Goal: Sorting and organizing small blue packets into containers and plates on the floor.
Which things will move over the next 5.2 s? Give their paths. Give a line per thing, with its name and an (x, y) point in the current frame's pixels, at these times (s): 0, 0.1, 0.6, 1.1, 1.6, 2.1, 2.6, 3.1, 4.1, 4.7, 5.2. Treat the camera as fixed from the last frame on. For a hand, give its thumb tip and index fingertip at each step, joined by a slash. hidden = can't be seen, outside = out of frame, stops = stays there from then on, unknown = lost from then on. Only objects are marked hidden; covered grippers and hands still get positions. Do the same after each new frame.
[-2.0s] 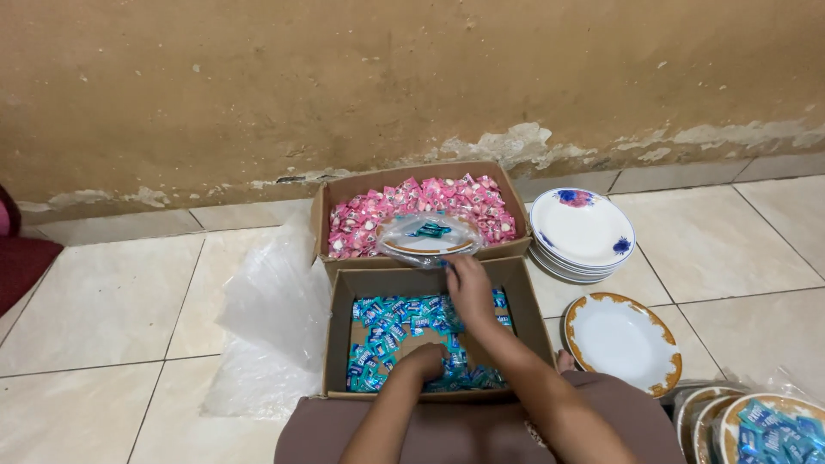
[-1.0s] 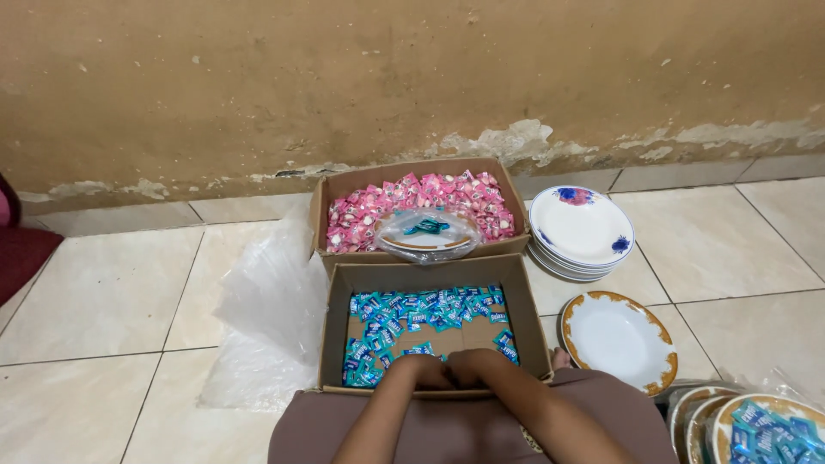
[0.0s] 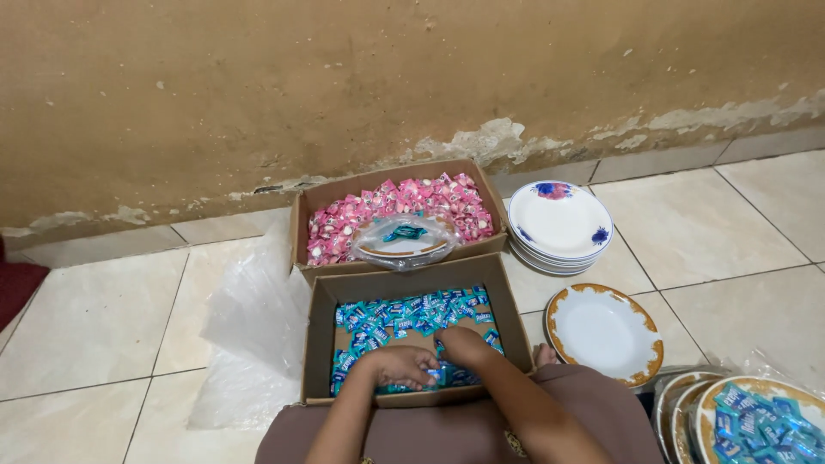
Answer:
handful of blue packets: (433, 374) (431, 372) (421, 235) hidden hidden hidden hidden hidden hidden hidden hidden
handful of blue packets: hidden hidden hidden hidden (427, 332) (442, 298) (413, 236) hidden hidden hidden hidden
left hand: (436, 384)/(437, 370) (434, 381)/(436, 365) (410, 237)/(400, 236) (420, 293)/(428, 285) (411, 393)/(407, 391) (436, 375)/(438, 369) (436, 378)/(439, 374) (420, 379)/(427, 363) (407, 263)/(408, 246) (393, 261)/(400, 248) (377, 354)/(374, 343)
right hand: (444, 356)/(439, 339) (444, 355)/(437, 340) (443, 355)/(434, 342) (442, 354)/(433, 337) (425, 336)/(420, 326) (444, 302)/(447, 290) (417, 239)/(418, 235) (454, 297)/(451, 298) (462, 364)/(454, 367) (451, 360)/(449, 359) (443, 343)/(440, 336)

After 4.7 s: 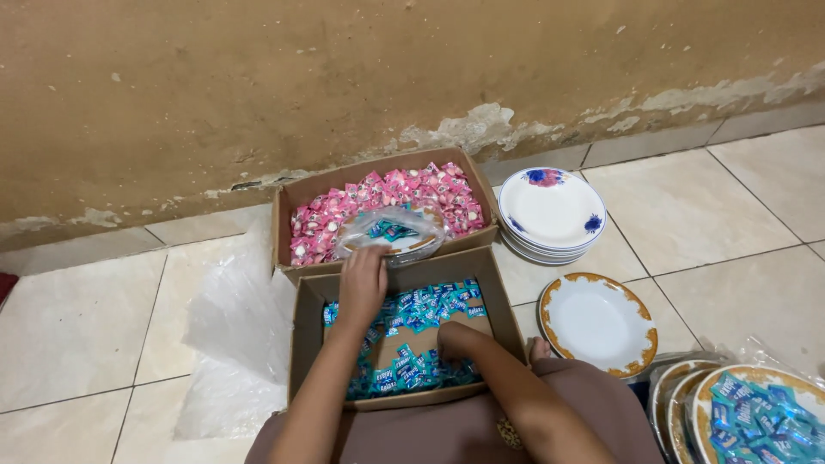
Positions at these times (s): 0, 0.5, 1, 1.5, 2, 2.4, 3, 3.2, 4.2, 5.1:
handful of blue packets: hidden hidden hidden hidden (438, 319) (438, 320) (425, 272) (401, 229) hidden hidden
left hand: (382, 263)/(389, 249) (371, 354)/(367, 342) (388, 356)/(390, 355) (387, 346)/(387, 349) (385, 350)/(388, 348) (388, 351)/(388, 349) (392, 353)/(396, 348) (393, 353)/(396, 347) (390, 360)/(392, 356) (385, 243)/(381, 229)
right hand: (447, 358)/(445, 357) (438, 343)/(435, 335) (452, 379)/(448, 383) (446, 356)/(445, 355) (432, 330)/(432, 310) (433, 322)/(432, 313) (429, 270)/(428, 254) (410, 234)/(408, 217) (455, 384)/(449, 382) (447, 389)/(450, 393)

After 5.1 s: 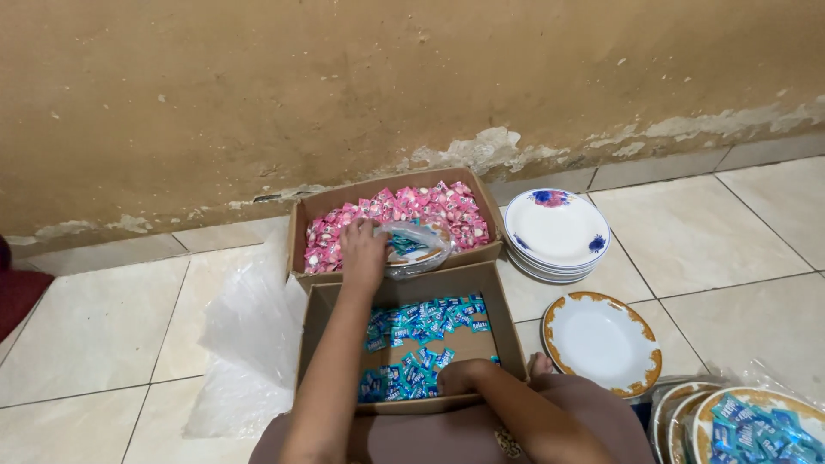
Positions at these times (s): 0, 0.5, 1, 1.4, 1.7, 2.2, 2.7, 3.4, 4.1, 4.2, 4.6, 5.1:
handful of blue packets: hidden hidden hidden (438, 339) (416, 253) hidden hidden hidden hidden hidden hidden hidden
handful of blue packets: hidden hidden hidden hidden hidden hidden (409, 358) (382, 278) hidden hidden hidden hidden
handful of blue packets: hidden hidden hidden hidden hidden hidden hidden hidden hidden hidden (433, 359) (440, 329)
left hand: (391, 251)/(387, 237) (362, 376)/(353, 344) (402, 371)/(406, 372) (401, 345)/(407, 340) (412, 371)/(413, 361) (408, 387)/(415, 376) (408, 369)/(411, 364) (370, 272)/(375, 263) (416, 399)/(418, 375) (406, 395)/(418, 390) (410, 361)/(415, 356) (412, 369)/(423, 361)
right hand: (446, 396)/(449, 400) (443, 394)/(431, 372) (442, 390)/(438, 391) (442, 329)/(438, 323) (423, 253)/(422, 243) (471, 355)/(465, 346) (456, 391)/(455, 389) (451, 386)/(456, 385) (450, 394)/(453, 395) (452, 395)/(460, 398) (447, 371)/(440, 375) (447, 326)/(442, 316)

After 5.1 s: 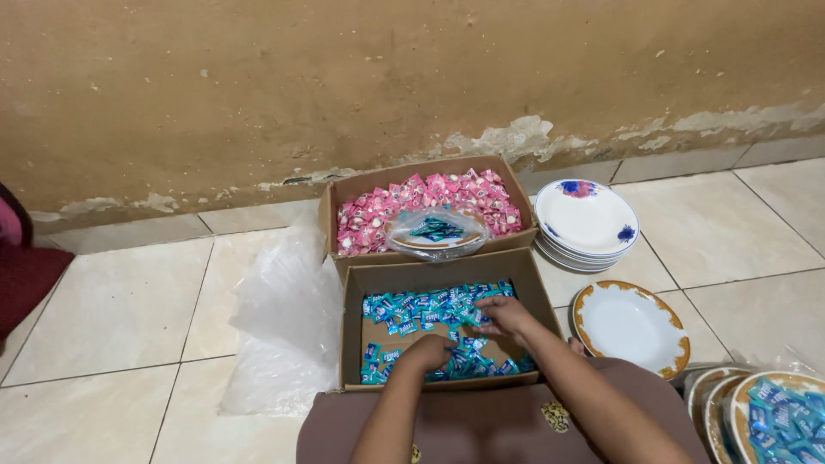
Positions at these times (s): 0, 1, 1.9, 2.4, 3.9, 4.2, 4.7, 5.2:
left hand: (446, 355)/(455, 347) (448, 343)/(438, 342) (436, 366)/(442, 360) (453, 306)/(457, 292) (443, 374)/(439, 358) (449, 357)/(441, 348) (452, 367)/(441, 343) (443, 376)/(437, 355)
right hand: (482, 312)/(476, 303) (473, 370)/(457, 344) (479, 359)/(477, 355) (472, 350)/(468, 348) (479, 352)/(473, 353) (477, 307)/(474, 295) (468, 256)/(470, 250) (506, 369)/(501, 362)

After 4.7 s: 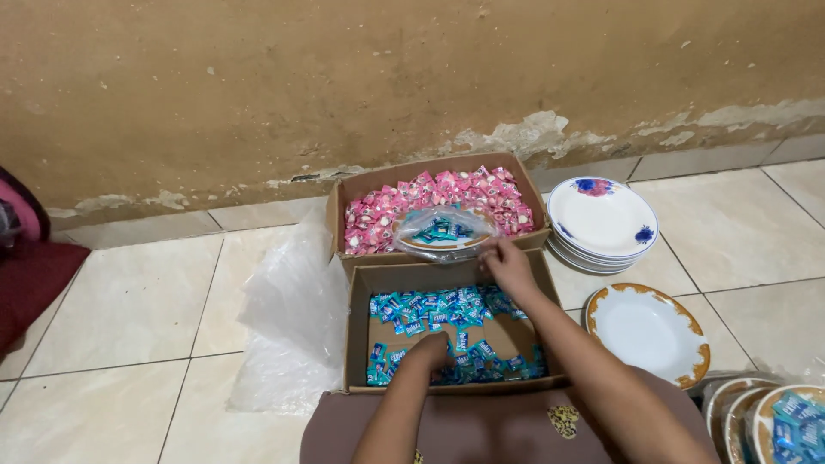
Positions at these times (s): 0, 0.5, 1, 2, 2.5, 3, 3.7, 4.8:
handful of blue packets: hidden hidden hidden hidden hidden (481, 322) (457, 237) hidden
left hand: (458, 371)/(447, 345) (448, 380)/(443, 357) (461, 353)/(443, 336) (418, 333)/(402, 313) (466, 367)/(465, 349) (434, 316)/(432, 311) (449, 341)/(445, 336) (448, 333)/(441, 337)
right hand: (476, 257)/(478, 250) (513, 372)/(509, 364) (508, 384)/(506, 377) (503, 382)/(507, 379) (490, 370)/(482, 367) (489, 326)/(481, 319) (465, 243)/(463, 230) (481, 355)/(475, 352)

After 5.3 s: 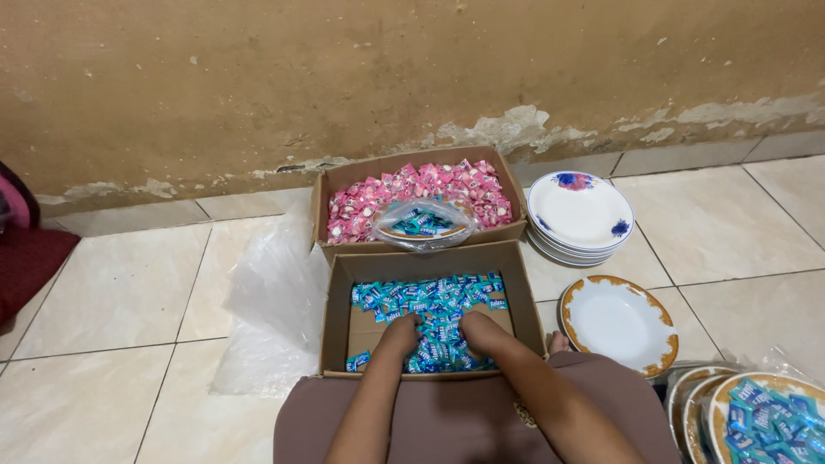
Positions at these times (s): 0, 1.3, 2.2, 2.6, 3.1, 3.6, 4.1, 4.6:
left hand: (418, 333)/(419, 324) (438, 362)/(433, 354) (424, 346)/(427, 343) (427, 370)/(434, 373) (438, 327)/(436, 323) (412, 213)/(401, 213) (429, 362)/(416, 339) (439, 352)/(432, 341)
right hand: (466, 338)/(465, 339) (452, 237)/(441, 221) (442, 293)/(431, 275) (465, 366)/(453, 373) (449, 357)/(451, 346) (450, 352)/(455, 351) (450, 354)/(457, 355) (464, 364)/(458, 365)

